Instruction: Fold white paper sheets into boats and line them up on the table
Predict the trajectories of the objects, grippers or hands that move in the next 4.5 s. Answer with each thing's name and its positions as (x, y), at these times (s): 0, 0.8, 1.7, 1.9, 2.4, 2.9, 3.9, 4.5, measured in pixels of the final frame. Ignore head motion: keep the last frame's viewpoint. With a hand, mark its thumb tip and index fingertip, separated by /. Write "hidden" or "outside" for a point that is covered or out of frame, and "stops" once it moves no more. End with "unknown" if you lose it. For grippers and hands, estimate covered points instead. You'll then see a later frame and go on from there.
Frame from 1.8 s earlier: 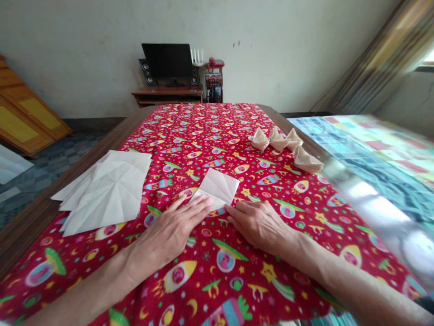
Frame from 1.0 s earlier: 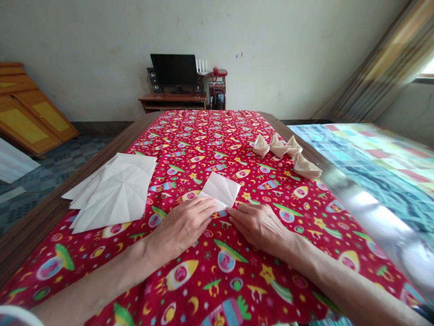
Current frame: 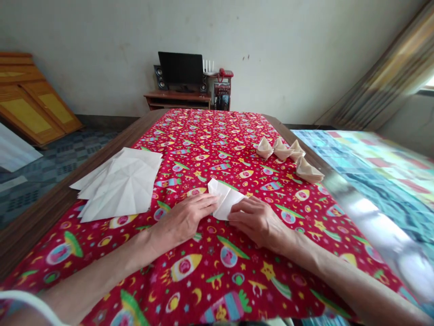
left hand: (202, 213)/(221, 208) (203, 218)/(223, 209) (205, 223)/(227, 213) (205, 223)/(226, 214) (201, 222)/(226, 214) (213, 223)/(227, 215) (225, 203)/(232, 199) (222, 205)/(223, 185)
right hand: (233, 222)/(230, 224) (228, 202)/(235, 207) (229, 201)/(235, 202) (231, 206)/(225, 201) (243, 228)/(234, 214) (246, 218)/(241, 219) (242, 203)/(249, 201) (246, 198)/(243, 196)

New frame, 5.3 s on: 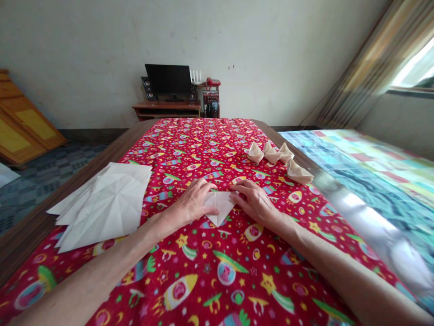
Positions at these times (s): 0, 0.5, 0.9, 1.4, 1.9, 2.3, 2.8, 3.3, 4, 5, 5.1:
left hand: (217, 210)/(217, 190) (217, 211)/(218, 189) (216, 210)/(215, 189) (215, 204)/(211, 199) (205, 207)/(210, 206) (201, 219)/(213, 205) (212, 228)/(220, 208) (196, 220)/(199, 206) (208, 206)/(210, 191) (207, 215)/(209, 216) (207, 216)/(209, 217)
right hand: (233, 196)/(228, 190) (233, 197)/(232, 192) (228, 201)/(228, 193) (229, 200)/(230, 200) (234, 206)/(233, 207) (235, 212)/(231, 210) (235, 221)/(227, 212) (238, 217)/(234, 217) (236, 206)/(231, 199) (237, 211)/(238, 214) (239, 212)/(238, 215)

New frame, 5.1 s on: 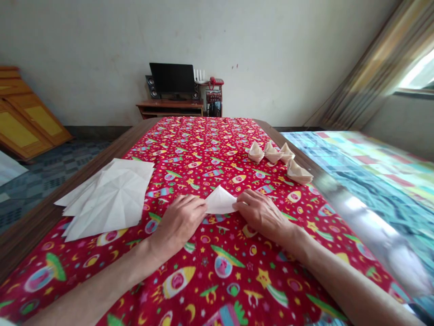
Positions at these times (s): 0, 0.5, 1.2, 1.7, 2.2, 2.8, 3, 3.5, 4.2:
folded white paper sheet: (220, 202) (220, 199) (220, 199) (220, 197) (220, 197) (219, 199) (218, 199) (217, 198) (208, 190)
left hand: (207, 212)/(208, 213) (203, 201)/(200, 207) (202, 199)/(205, 193) (220, 220)/(233, 206) (224, 224)/(231, 207) (199, 221)/(208, 208) (198, 211)/(206, 203) (210, 205)/(217, 198) (213, 195)/(216, 182)
right hand: (238, 209)/(237, 212) (237, 200)/(244, 209) (238, 198)/(246, 207) (238, 197)/(245, 205) (232, 219)/(221, 210) (243, 217)/(232, 217) (235, 212)/(229, 212) (226, 206)/(225, 204) (219, 196)/(221, 200)

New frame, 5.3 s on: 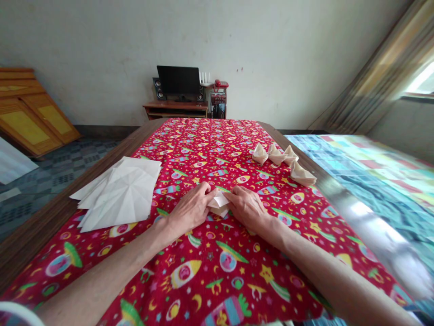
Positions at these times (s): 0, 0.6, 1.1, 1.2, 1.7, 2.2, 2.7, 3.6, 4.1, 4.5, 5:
left hand: (209, 203)/(221, 195) (207, 208)/(225, 200) (214, 217)/(220, 218) (214, 215)/(218, 216) (209, 208)/(209, 211) (209, 205)/(204, 210) (210, 204)/(202, 208) (203, 217)/(223, 205) (191, 211)/(207, 209) (212, 201)/(205, 208) (213, 191)/(214, 193)
right hand: (229, 200)/(227, 201) (231, 202)/(231, 204) (231, 206)/(231, 206) (232, 207)/(226, 203) (229, 204)/(228, 209) (228, 200)/(231, 203) (226, 200)/(234, 203) (225, 202)/(231, 204) (232, 201)/(238, 202) (228, 201)/(228, 207) (225, 196)/(223, 201)

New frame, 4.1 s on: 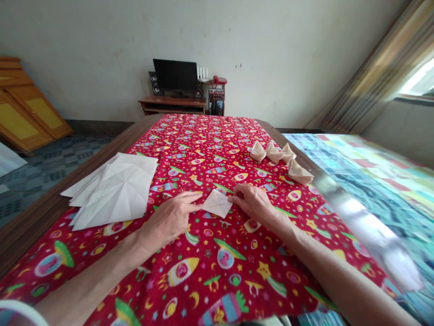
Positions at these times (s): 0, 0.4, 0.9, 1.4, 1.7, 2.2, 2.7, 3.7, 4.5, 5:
folded white paper sheet: (217, 204) (218, 204) (216, 192) (213, 196) (211, 205) (212, 205) (211, 208) (209, 202) stops
left hand: (188, 208)/(205, 207) (210, 199)/(203, 206) (211, 188)/(212, 190) (211, 192)/(209, 179) (208, 198)/(215, 187) (206, 211)/(206, 211) (206, 211)/(207, 209) (203, 212)/(204, 215) (198, 204)/(194, 208) (204, 209)/(212, 205)
right hand: (230, 199)/(236, 199) (226, 198)/(226, 204) (223, 193)/(221, 198) (225, 192)/(227, 195) (220, 206)/(219, 203) (224, 209)/(212, 213) (228, 214)/(216, 223) (220, 213)/(211, 204) (217, 200)/(222, 204) (216, 200)/(221, 202)

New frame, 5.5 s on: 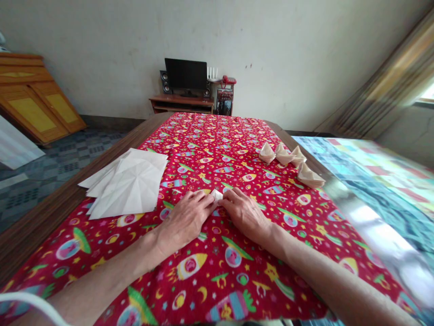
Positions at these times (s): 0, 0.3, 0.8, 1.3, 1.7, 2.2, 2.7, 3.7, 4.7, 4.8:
folded white paper sheet: (216, 197) (216, 199) (215, 199) (212, 199) (217, 193) (226, 192) (228, 197) stops
left hand: (207, 213)/(220, 207) (203, 211)/(212, 207) (199, 208)/(207, 206) (198, 203)/(211, 199) (214, 206)/(218, 184) (217, 188)/(225, 175) (223, 198)/(226, 201) (228, 192)/(217, 195) (220, 193)/(214, 189) (218, 193)/(213, 188)
right hand: (223, 208)/(221, 209) (228, 211)/(228, 210) (227, 206)/(226, 204) (221, 206)/(217, 203) (225, 197)/(225, 198) (235, 192)/(229, 190) (237, 201)/(234, 198) (229, 193)/(237, 197) (231, 194)/(237, 196) (233, 196)/(237, 196)

